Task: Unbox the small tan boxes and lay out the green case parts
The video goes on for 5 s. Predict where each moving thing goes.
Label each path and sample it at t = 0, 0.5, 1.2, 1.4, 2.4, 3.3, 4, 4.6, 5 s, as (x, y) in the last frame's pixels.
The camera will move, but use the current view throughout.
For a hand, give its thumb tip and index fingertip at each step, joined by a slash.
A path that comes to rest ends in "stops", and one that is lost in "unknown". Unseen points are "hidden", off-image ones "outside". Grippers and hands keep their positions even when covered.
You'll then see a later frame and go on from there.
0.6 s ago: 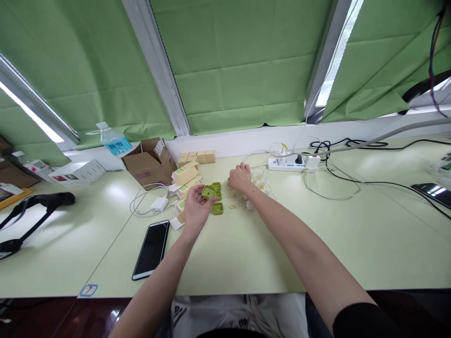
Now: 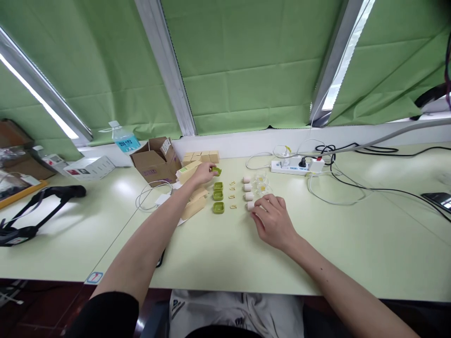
small tan box: (214, 157) (214, 157) (214, 157) (214, 157) (217, 157) (220, 156) (241, 222) stops
left hand: (217, 173)/(217, 168) (221, 178)/(219, 174) (213, 161)/(213, 158) (212, 159)/(210, 152) (217, 163)/(215, 152) (219, 160)/(218, 151) (241, 220)/(232, 215) (234, 216)/(236, 209) (236, 224)/(238, 205)
right hand: (253, 212)/(253, 215) (245, 227)/(246, 232) (242, 229)/(245, 235) (240, 231)/(244, 237) (238, 234)/(243, 240) (241, 231)/(245, 237) (241, 237)/(246, 210) (243, 231)/(241, 212) (245, 230)/(241, 213)

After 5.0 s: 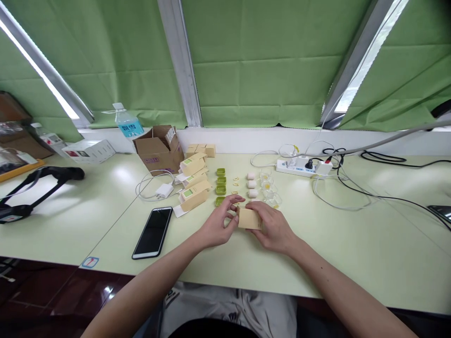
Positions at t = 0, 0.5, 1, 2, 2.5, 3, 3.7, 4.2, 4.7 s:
small tan box: (249, 218) (246, 220) (257, 210) (250, 215) (259, 206) (271, 192) (248, 182) stops
green case lid: hidden hidden hidden hidden (217, 201) (241, 225) (241, 230) stops
clear plastic case base: hidden hidden hidden hidden (220, 209) (240, 234) (241, 239) stops
left hand: (240, 219)/(243, 200) (234, 225)/(243, 204) (227, 211)/(243, 208) (239, 212)/(241, 215) (210, 195)/(209, 200) (241, 222)/(248, 223) (246, 198)/(241, 178) (243, 199)/(239, 184) (242, 202)/(238, 185)
right hand: (248, 227)/(246, 209) (250, 226)/(243, 211) (252, 218)/(255, 201) (251, 222)/(251, 204) (256, 214)/(262, 197) (272, 199)/(270, 186) (255, 187)/(250, 179) (251, 190)/(245, 183) (251, 196)/(247, 184)

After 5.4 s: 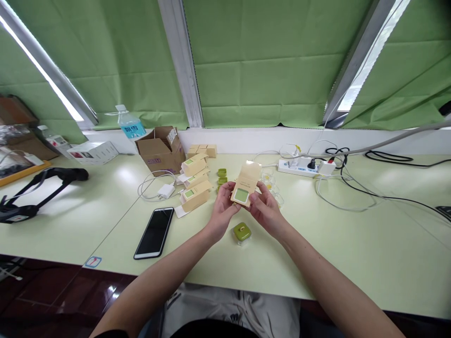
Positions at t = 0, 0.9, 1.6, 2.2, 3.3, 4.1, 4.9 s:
small tan box: (246, 183) (250, 182) (242, 191) (253, 181) (252, 181) (255, 180) (251, 185)
left hand: (243, 204)/(236, 185) (245, 199)/(241, 183) (240, 204)/(234, 188) (245, 204)/(237, 187) (242, 199)/(235, 194) (238, 197)/(238, 196) (245, 201)/(242, 212)
right hand: (252, 194)/(250, 182) (252, 194)/(251, 181) (243, 201)/(248, 187) (255, 189)/(256, 181) (256, 188)/(255, 187) (257, 185)/(251, 182) (251, 190)/(250, 187)

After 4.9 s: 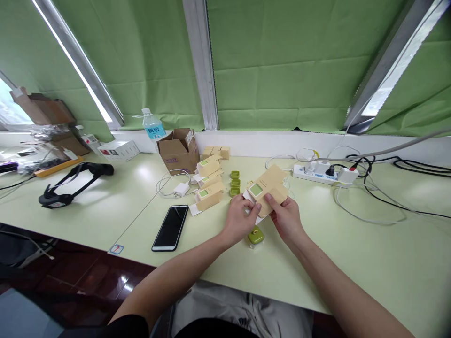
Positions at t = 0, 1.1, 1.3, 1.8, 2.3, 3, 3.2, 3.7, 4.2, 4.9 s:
small tan box: (267, 189) (228, 178) (205, 182) (210, 182) stops
green case lid: (255, 235) (255, 235) (255, 235) (255, 235) (255, 233) (262, 214) (259, 215) (249, 206) (252, 208) (253, 207)
clear plastic case base: (255, 244) (255, 244) (255, 244) (255, 244) (257, 243) (270, 220) (269, 220) (295, 211) (302, 225) (307, 221)
left hand: (259, 204)/(255, 215) (224, 176)/(218, 180) (204, 174)/(197, 175) (198, 174)/(193, 174) (257, 239)/(255, 226) (262, 204)/(267, 213) (258, 206)/(263, 211) (252, 196)/(254, 202) (255, 197)/(256, 202) (257, 198)/(258, 206)
right hand: (266, 193)/(265, 190) (259, 199)/(258, 192) (259, 199)/(256, 198) (259, 199)/(258, 197) (267, 215)/(266, 216) (257, 225)/(257, 205) (257, 228)/(257, 209) (285, 221)/(288, 204) (309, 242)/(294, 218) (310, 226)/(305, 207)

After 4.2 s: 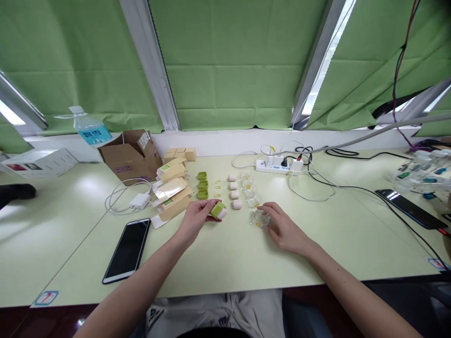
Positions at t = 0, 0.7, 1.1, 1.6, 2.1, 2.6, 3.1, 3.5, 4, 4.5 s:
green case lid: (217, 209) (218, 209) (212, 208) (219, 207) (218, 210) hidden hidden hidden (220, 207) (211, 196)
pale pink egg-shaped insert: (222, 214) (223, 213) (216, 213) (224, 212) (225, 212) (223, 211) (222, 210) (221, 210) (229, 204) (240, 213)
left hand: (219, 199)/(222, 202) (221, 198)/(224, 206) (217, 202)/(217, 212) (219, 206)/(221, 193) (224, 213)/(228, 198) (220, 210)/(227, 199) (218, 210)/(226, 199) (216, 212)/(226, 214) (228, 212)/(229, 203) (217, 201)/(212, 188)
right hand: (271, 229)/(258, 210) (271, 215)/(265, 199) (223, 218)/(212, 212) (229, 215)/(220, 206) (228, 214)/(220, 203) (228, 213)/(219, 204) (226, 214)/(220, 205) (226, 215)/(218, 207) (231, 208)/(228, 201) (244, 215)/(242, 212)

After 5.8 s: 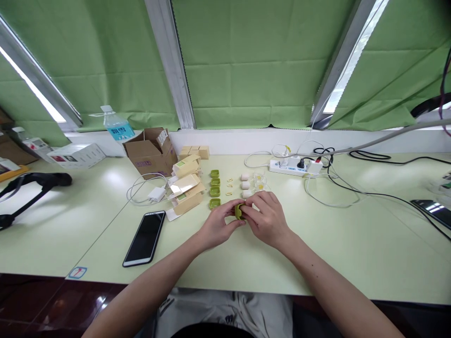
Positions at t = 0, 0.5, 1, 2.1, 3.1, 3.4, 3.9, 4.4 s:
green case lid: (238, 212) (237, 206) (211, 197) (215, 219) stops
small gold ring: hidden (246, 207) (238, 210) (232, 216) stops
small tan box: (204, 152) (204, 152) (204, 152) (204, 152) (206, 152) (208, 152) (211, 156) (237, 168)
left hand: (244, 221)/(248, 204) (239, 215)/(240, 199) (214, 203)/(212, 189) (214, 225)/(215, 213) (213, 159)/(205, 149) (211, 158)/(207, 146) (216, 160)/(212, 152) (238, 170)/(228, 166)
right hand: (243, 208)/(241, 211) (252, 203)/(250, 204) (242, 208)/(239, 211) (287, 196)/(283, 198) (291, 192)/(287, 190) (290, 191)/(285, 190) (286, 194)/(281, 192) (253, 201)/(262, 175)

